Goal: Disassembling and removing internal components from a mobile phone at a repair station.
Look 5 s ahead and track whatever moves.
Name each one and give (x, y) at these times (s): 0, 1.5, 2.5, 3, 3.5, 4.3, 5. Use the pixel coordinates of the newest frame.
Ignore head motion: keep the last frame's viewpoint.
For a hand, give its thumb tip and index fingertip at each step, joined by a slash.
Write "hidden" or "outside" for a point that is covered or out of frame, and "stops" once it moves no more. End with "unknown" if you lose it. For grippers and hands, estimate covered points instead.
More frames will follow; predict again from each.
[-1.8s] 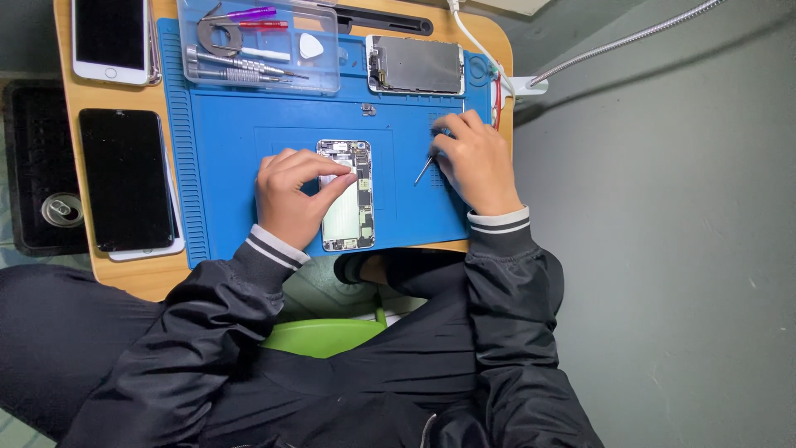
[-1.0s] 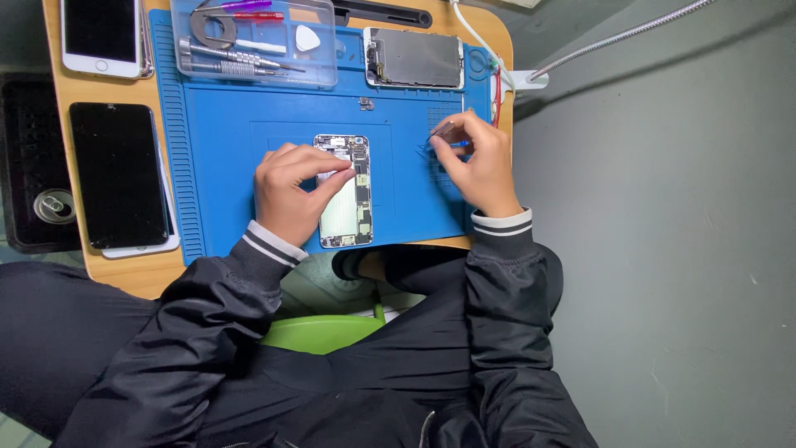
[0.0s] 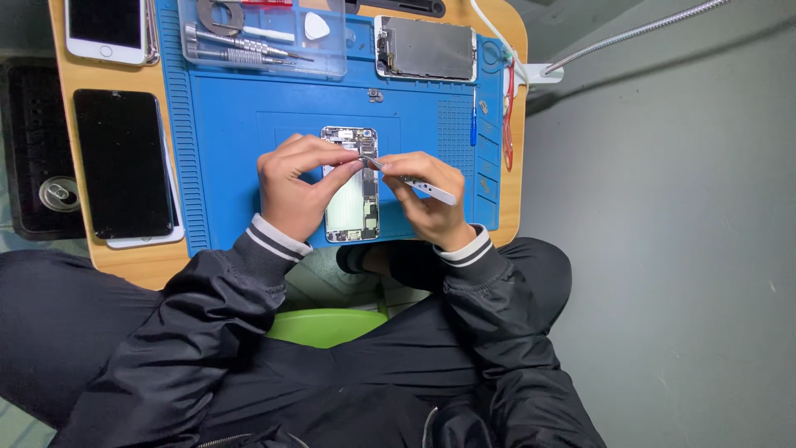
metal tweezers: (410, 180) (386, 113) (461, 121) (457, 122) (459, 123) (451, 130) (451, 130)
left hand: (355, 160)/(355, 156) (363, 195)/(352, 152) (361, 200)/(354, 154) (360, 245)/(344, 229) (359, 242)/(345, 228) (365, 226)/(358, 208) (367, 176)/(352, 128)
right hand: (383, 171)/(381, 170) (375, 107)/(368, 104) (453, 111)/(443, 104) (461, 136)/(448, 114) (472, 142)/(451, 114) (475, 137)/(467, 121) (479, 133)/(482, 136)

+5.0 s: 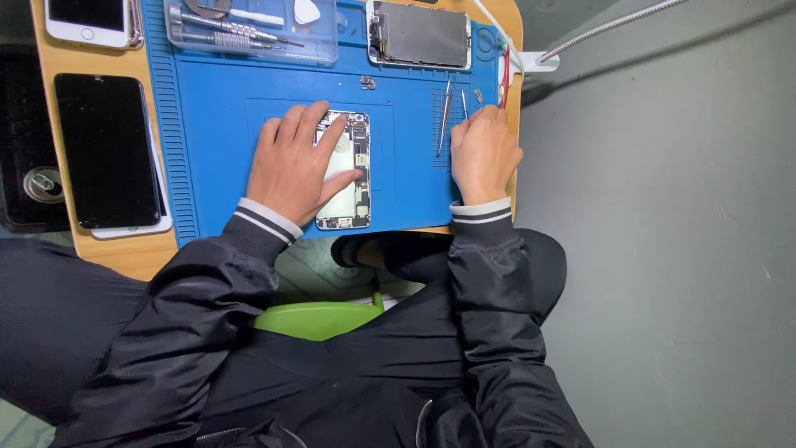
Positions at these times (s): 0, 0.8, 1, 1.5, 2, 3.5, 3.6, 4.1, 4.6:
opened phone chassis: (343, 171) (343, 171) (343, 173) (342, 170) (329, 161) (337, 141) (332, 142) (337, 141) (341, 141)
small blue screwdriver: (466, 112) (392, 136) (364, 140) (358, 142) (364, 171) (372, 152) (368, 156) (357, 151) (349, 152)
left hand: (358, 167)/(342, 119) (353, 192)/(347, 153) (357, 210)/(361, 179) (350, 209)/(363, 201) (335, 174)/(312, 140) (340, 186)/(331, 108) stops
right hand: (471, 125)/(473, 128) (392, 143)/(374, 130) (374, 144)/(359, 118) (378, 150)/(357, 119) (362, 166)/(354, 157) (366, 156)/(373, 121) (365, 160)/(368, 124) (349, 155)/(371, 122) (349, 156)/(364, 128)

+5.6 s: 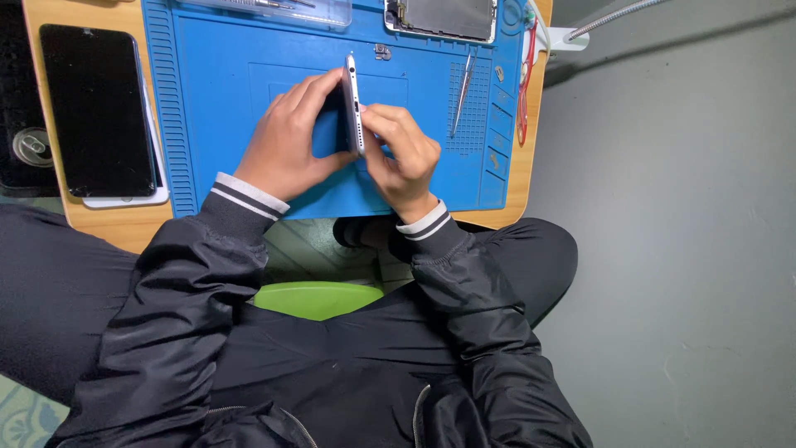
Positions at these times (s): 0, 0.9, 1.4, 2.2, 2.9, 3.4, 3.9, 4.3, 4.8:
opened phone chassis: (354, 106) (353, 105) (351, 105) (353, 106) (352, 107) (305, 133) (276, 131) (282, 163) (321, 161)
small blue screwdriver: hidden hidden hidden (372, 109) (376, 112) (429, 101) (430, 100) (419, 96) (414, 93)
left hand: (350, 154)/(345, 73) (347, 154)/(344, 73) (347, 157)/(343, 73) (348, 158)/(345, 73) (349, 159)/(344, 73) (356, 171)/(331, 91) (290, 187)/(228, 80) (243, 188)/(234, 185) (307, 191)/(285, 210)
right hand: (361, 129)/(359, 114) (361, 125)/(357, 102) (358, 122)/(359, 105) (367, 121)/(368, 90) (374, 119)/(383, 88) (436, 99)/(458, 75) (435, 99)/(457, 77) (434, 95)/(446, 83) (429, 91)/(440, 86)

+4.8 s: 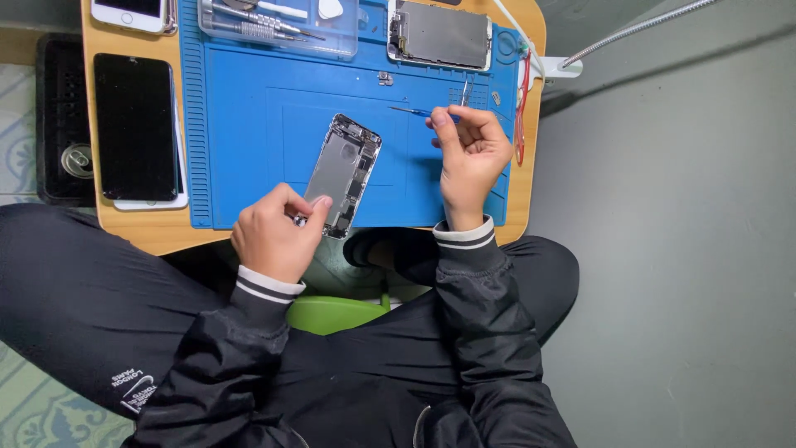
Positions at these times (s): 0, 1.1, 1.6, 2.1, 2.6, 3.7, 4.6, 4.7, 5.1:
opened phone chassis: (338, 175) (336, 159) (337, 150) stops
metal tweezers: (464, 97) (464, 97) (464, 97) (464, 97) (464, 97) (432, 4) outside outside outside
small blue screwdriver: (424, 113) (412, 116) (390, 124) (401, 124) (497, 94) hidden hidden hidden hidden
left hand: (323, 202)/(301, 219) (303, 178)/(302, 166) (354, 144)/(353, 127) (345, 133)/(349, 134) (334, 139)/(334, 137) (331, 130)/(332, 123) (348, 55)/(357, 56) (345, 56)/(354, 56) (349, 53)/(356, 48)
right hand: (438, 111)/(449, 107) (428, 114)/(439, 110) (411, 116)/(417, 118) (423, 115)/(426, 120) (496, 96)/(503, 96) (463, 69)/(474, 55) (452, 46)/(452, 42) (462, 39)/(454, 38) (467, 25)/(459, 36)

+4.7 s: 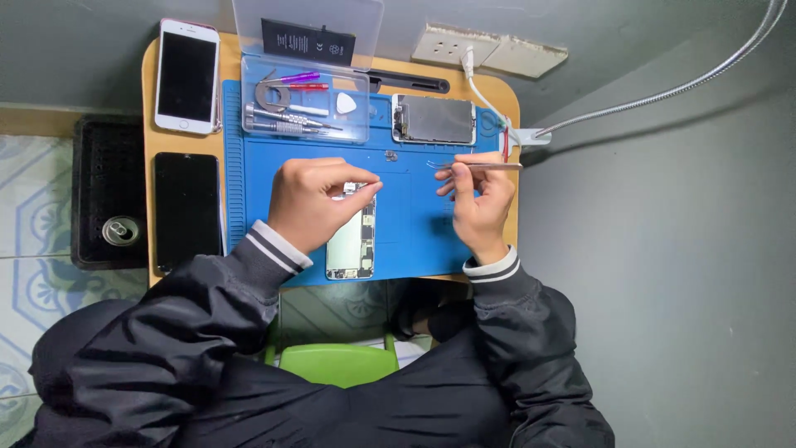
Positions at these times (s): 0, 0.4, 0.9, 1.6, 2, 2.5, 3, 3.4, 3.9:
metal tweezers: (478, 167) (476, 161) (479, 154) (468, 174) (471, 177) (472, 185) (470, 206) (470, 214) (459, 212)
left hand: (369, 184)/(377, 186) (371, 180)/(378, 179) (380, 183)/(387, 182) (387, 185)/(389, 179) (391, 190)/(391, 184) (392, 192)/(388, 189) (389, 186)/(385, 185) stops
right hand: (457, 161)/(450, 158) (461, 155)/(455, 158) (458, 149)/(455, 148) (440, 172)/(439, 168) (444, 176)/(439, 173) (437, 183)/(439, 178) (421, 192)/(424, 188) (415, 188)/(412, 189) (414, 187)/(406, 193)

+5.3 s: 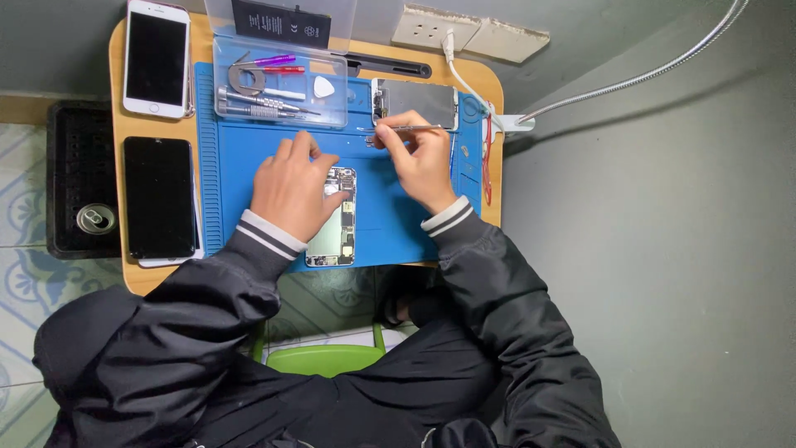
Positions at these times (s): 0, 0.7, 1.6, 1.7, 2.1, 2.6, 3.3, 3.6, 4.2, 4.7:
metal tweezers: (404, 128) (384, 126) (383, 125) (383, 124) (381, 127) (388, 124) (409, 174) (385, 179) (379, 181) (374, 183)
left hand: (337, 194)/(331, 160) (330, 213)/(337, 168) (327, 216)/(338, 168) (327, 215)/(338, 169) (327, 216)/(338, 169) (326, 216)/(337, 169) (333, 226)/(337, 180) (335, 226)/(334, 180) (339, 219)/(332, 177) (340, 221)/(334, 187)
right hand: (378, 126)/(374, 128) (370, 129)/(365, 127) (368, 129)/(363, 128) (369, 129)/(364, 128) (366, 129)/(361, 128) (371, 126)/(366, 123) (389, 158)/(384, 157) (374, 174)/(370, 171) (364, 183)/(361, 182) (362, 185)/(357, 182)

